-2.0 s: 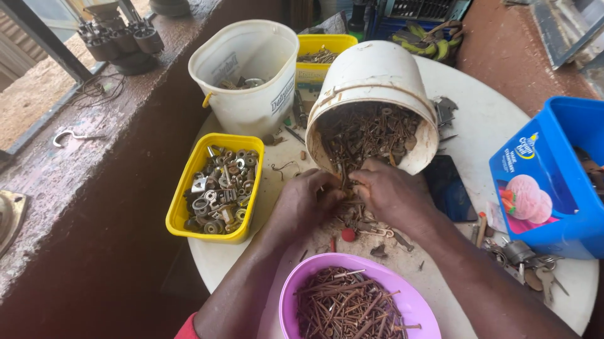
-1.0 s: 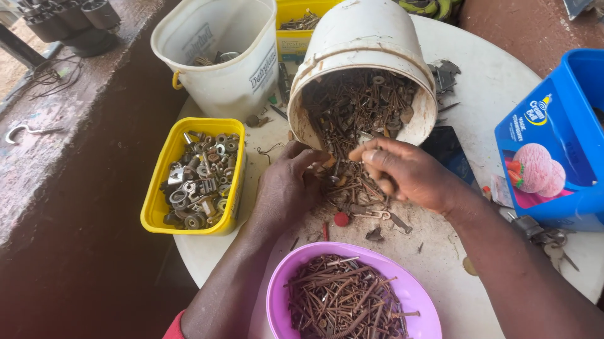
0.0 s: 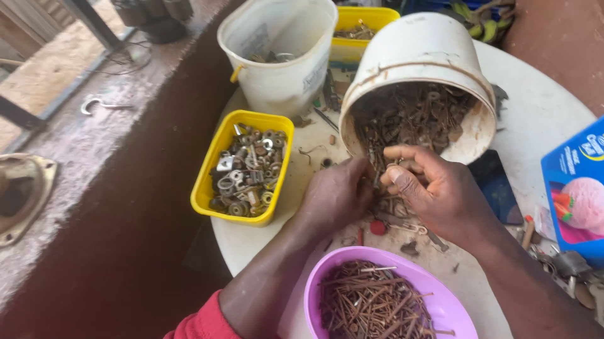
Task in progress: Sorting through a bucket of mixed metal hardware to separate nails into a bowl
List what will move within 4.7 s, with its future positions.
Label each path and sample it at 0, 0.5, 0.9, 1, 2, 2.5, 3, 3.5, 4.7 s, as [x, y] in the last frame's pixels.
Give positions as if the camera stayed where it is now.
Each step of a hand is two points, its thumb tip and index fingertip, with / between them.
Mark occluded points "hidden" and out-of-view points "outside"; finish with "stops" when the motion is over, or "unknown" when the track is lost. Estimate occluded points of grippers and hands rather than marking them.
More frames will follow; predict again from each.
long silver bolt: hidden hidden hidden hidden [414, 166] [401, 172] [367, 290] stops
left hand: [366, 182]/[365, 177] [366, 183]/[360, 179] [364, 182]/[367, 177] [363, 182]/[368, 178] [358, 172]/[359, 162] [359, 176]/[361, 167] [354, 170]/[357, 163] [353, 166]/[354, 159] [379, 218]/[379, 201]
right hand: [391, 173]/[383, 153] [310, 133]/[292, 109] [423, 179]/[409, 159] [419, 183]/[402, 162] [429, 170]/[422, 164] [412, 186]/[411, 176] [426, 181]/[411, 178] [395, 161]/[381, 123] [414, 217]/[412, 211]

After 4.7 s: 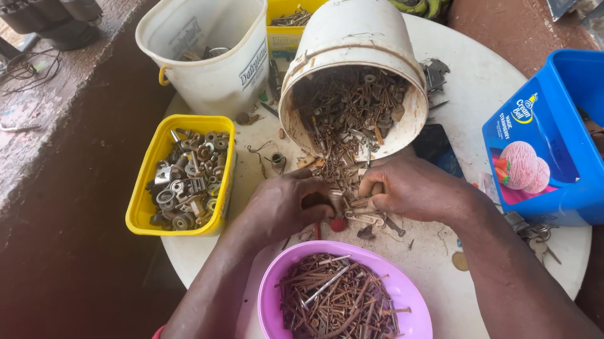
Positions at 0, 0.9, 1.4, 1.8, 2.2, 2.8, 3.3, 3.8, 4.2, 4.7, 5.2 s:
thin rusty nail: hidden hidden [347, 186] [351, 176] [340, 166] [322, 150] [307, 136] [331, 188] [349, 239] hidden hidden
left hand: [331, 212]/[331, 195] [325, 213]/[335, 197] [332, 200]/[334, 195] [339, 178]/[340, 174] [342, 174]/[350, 167] [333, 158]/[327, 153] [306, 146]/[301, 144] [337, 207]/[333, 199] [343, 256]/[343, 252] [329, 197]/[333, 205] [301, 216]/[313, 205]
right hand: [367, 205]/[365, 199] [349, 211]/[366, 212] [359, 176]/[353, 177] [355, 159]/[347, 147] [348, 160]/[345, 150] [334, 175]/[329, 177] [339, 198]/[334, 197] [360, 180]/[346, 178] [357, 178]/[342, 179] [376, 174]/[362, 171] [354, 218]/[347, 218]

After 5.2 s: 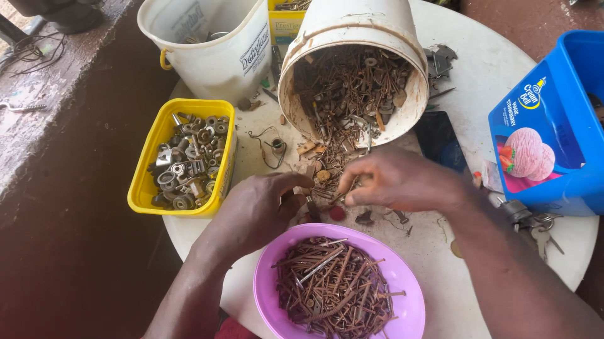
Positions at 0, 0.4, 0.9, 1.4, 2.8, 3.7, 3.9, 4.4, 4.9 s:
left hand: [299, 198]/[312, 187] [302, 212]/[313, 204] [303, 213]/[314, 204] [324, 191]/[324, 167] [306, 166]/[318, 154] [313, 166]/[325, 158] [314, 165]/[322, 158] [314, 166]/[325, 153] [206, 136]/[225, 110]
right hand: [352, 201]/[346, 201] [350, 179]/[350, 178] [355, 157]/[340, 163] [330, 168]/[327, 164] [352, 169]/[346, 169] [330, 164]/[323, 147] [322, 171]/[316, 154] [349, 142]/[345, 142] [353, 151]/[354, 154]

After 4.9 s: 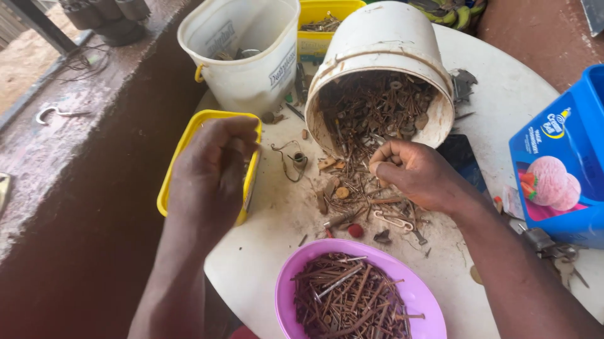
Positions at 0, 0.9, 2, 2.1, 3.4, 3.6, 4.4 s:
left hand: [239, 148]/[258, 125] [340, 197]/[343, 189] [341, 186]/[343, 181] [337, 183]/[335, 175] [349, 173]/[332, 158] [341, 182]/[333, 163] [320, 141]/[327, 144]
right hand: [374, 168]/[374, 171] [356, 186]/[353, 184] [379, 177]/[368, 176] [382, 171]/[365, 170] [281, 169]/[254, 156] [222, 158]/[198, 125] [383, 164]/[369, 157]

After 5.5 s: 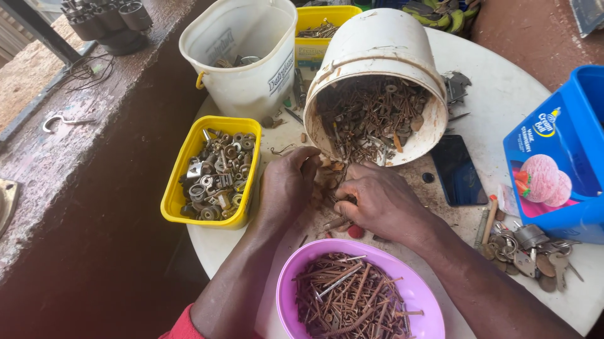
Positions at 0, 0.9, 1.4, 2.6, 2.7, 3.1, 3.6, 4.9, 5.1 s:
brown pencil stub: hidden hidden hidden [382, 199] [381, 195] [460, 256] hidden [462, 260] [462, 260]
left hand: [315, 158]/[318, 153] [337, 194]/[340, 192] [332, 194]/[338, 183] [341, 194]/[350, 191] [341, 194]/[350, 190] [344, 198]/[348, 194] [340, 196]/[348, 193] stops
right hand: [336, 204]/[336, 202] [358, 185]/[356, 190] [377, 182]/[372, 184] [393, 200]/[391, 206] [395, 197]/[392, 203] [467, 258]/[459, 259] [419, 221]/[412, 225] [414, 217]/[415, 216] [401, 258]/[409, 263]

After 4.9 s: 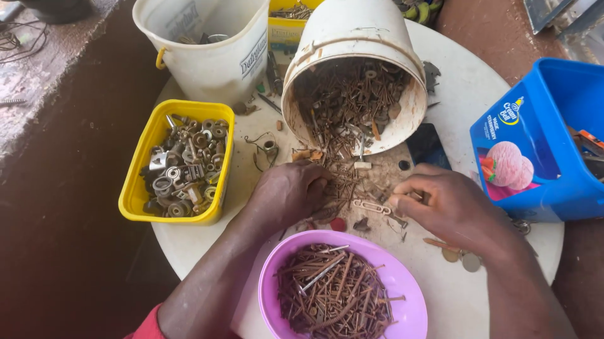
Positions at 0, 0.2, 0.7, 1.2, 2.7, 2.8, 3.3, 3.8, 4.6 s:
long silver bolt: [323, 272] [323, 272] [323, 272] [313, 298] [326, 290] stops
left hand: [319, 184]/[328, 183] [318, 183]/[328, 181] [318, 180]/[326, 181] [319, 180]/[329, 178] [324, 177]/[330, 167] [326, 178]/[331, 166] [346, 185]/[342, 169] [322, 163]/[321, 164] [320, 157]/[312, 172]
right hand: [395, 204]/[395, 204] [387, 246]/[395, 251] [375, 258]/[346, 240] [335, 318]/[330, 312] [359, 174]/[349, 173] [361, 175]/[351, 171] [351, 181]/[340, 154] [368, 171]/[354, 162] [350, 193]/[352, 197]

